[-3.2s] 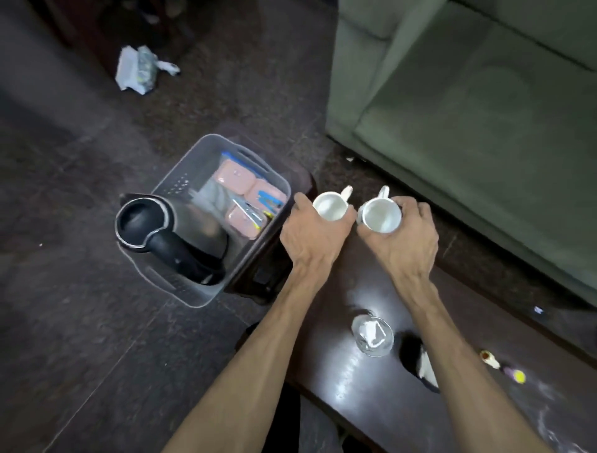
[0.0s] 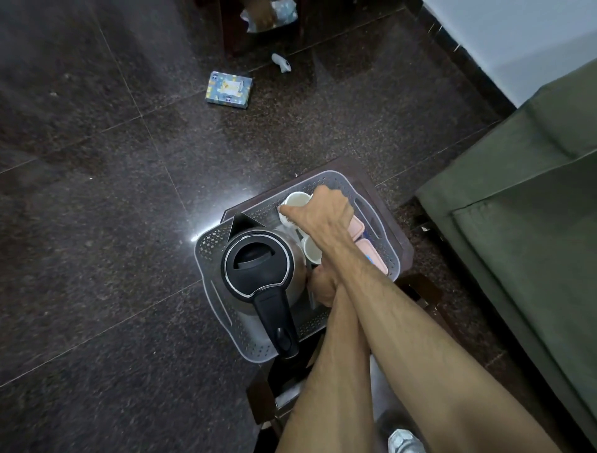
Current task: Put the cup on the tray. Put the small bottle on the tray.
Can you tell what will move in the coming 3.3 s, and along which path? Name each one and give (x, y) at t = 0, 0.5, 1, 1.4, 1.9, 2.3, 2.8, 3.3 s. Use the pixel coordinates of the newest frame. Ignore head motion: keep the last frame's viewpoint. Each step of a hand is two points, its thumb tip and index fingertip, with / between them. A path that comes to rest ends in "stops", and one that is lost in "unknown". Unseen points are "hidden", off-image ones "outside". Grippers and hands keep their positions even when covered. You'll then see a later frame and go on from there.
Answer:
small white bottle with red and yellow cap: outside outside outside outside outside outside outside (397, 265)
small purple bottle with yellow cap: outside outside outside outside outside outside outside (418, 265)
right hand: (282, 201)/(310, 198) (290, 203)/(316, 205) (438, 309)/(432, 310) outside outside outside outside (412, 278)/(419, 266)

